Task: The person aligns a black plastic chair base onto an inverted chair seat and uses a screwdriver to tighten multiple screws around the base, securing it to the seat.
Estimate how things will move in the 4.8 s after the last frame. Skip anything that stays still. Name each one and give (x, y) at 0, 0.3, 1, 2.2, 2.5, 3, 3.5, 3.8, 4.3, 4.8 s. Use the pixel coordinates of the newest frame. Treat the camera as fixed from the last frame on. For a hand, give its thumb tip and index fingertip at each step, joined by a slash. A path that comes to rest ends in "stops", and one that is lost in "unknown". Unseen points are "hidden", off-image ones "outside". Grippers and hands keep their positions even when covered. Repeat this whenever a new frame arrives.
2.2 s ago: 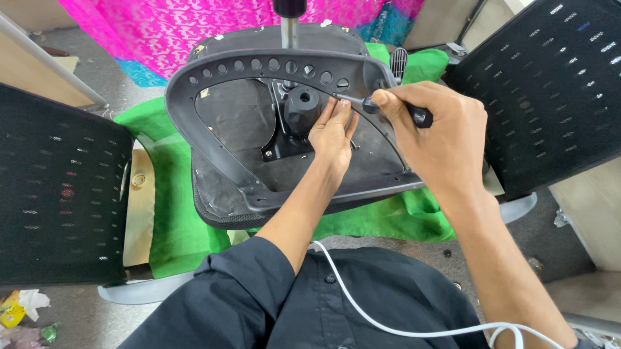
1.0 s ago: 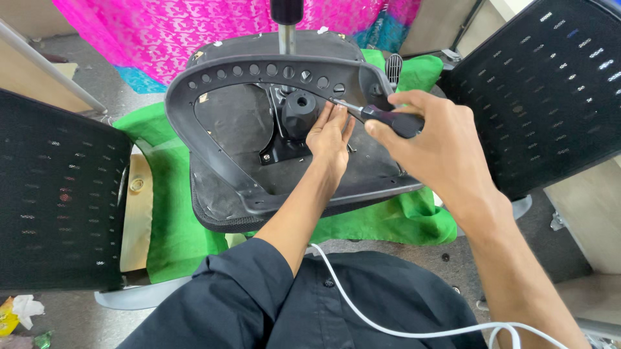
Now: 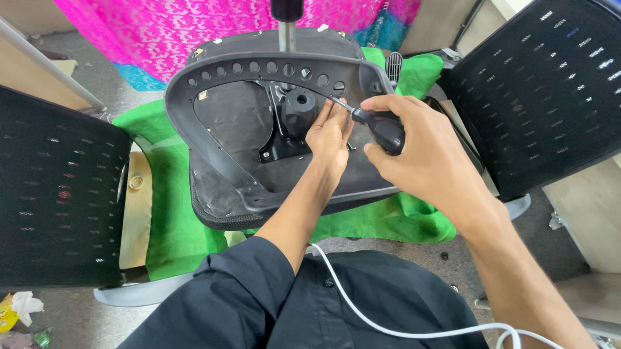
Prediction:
black-handled screwdriver: (371, 120) (370, 117) (370, 115) (371, 117) (370, 115) (362, 114) (370, 113) (373, 110) (370, 104) (374, 108)
right hand: (367, 146)/(363, 99) (370, 140)/(370, 107) (354, 125)/(371, 95) (362, 142)/(375, 106) (370, 134)/(376, 100) (361, 115)/(365, 117) (354, 123)/(377, 90) (370, 129)/(376, 91) (365, 96)/(384, 120) (369, 88)/(381, 88)

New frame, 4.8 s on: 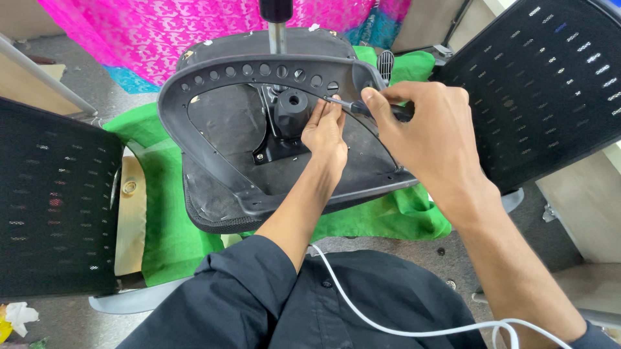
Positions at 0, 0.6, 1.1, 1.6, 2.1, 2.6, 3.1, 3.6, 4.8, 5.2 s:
black-handled screwdriver: (369, 109) (361, 112) (352, 111) (358, 116) (353, 112) (350, 111) (361, 112) (353, 106) stops
right hand: (363, 88)/(375, 89) (358, 124)/(369, 98) (363, 106)/(361, 138) (338, 123)/(363, 93) (349, 126)/(351, 110) (356, 101)/(361, 137) (360, 137)/(362, 101) (349, 111)/(358, 124) (357, 118)/(365, 104) (371, 104)/(376, 135)

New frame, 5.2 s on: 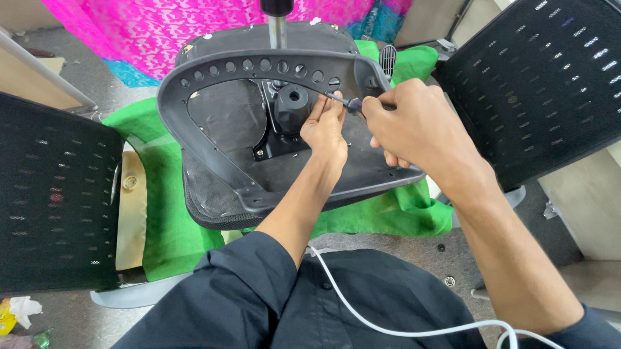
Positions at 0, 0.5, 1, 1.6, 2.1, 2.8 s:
right hand: (372, 103)/(378, 134) (352, 106)/(371, 99) (360, 122)/(367, 94) (379, 84)/(384, 127) (367, 127)/(368, 94) (371, 100)/(368, 105)

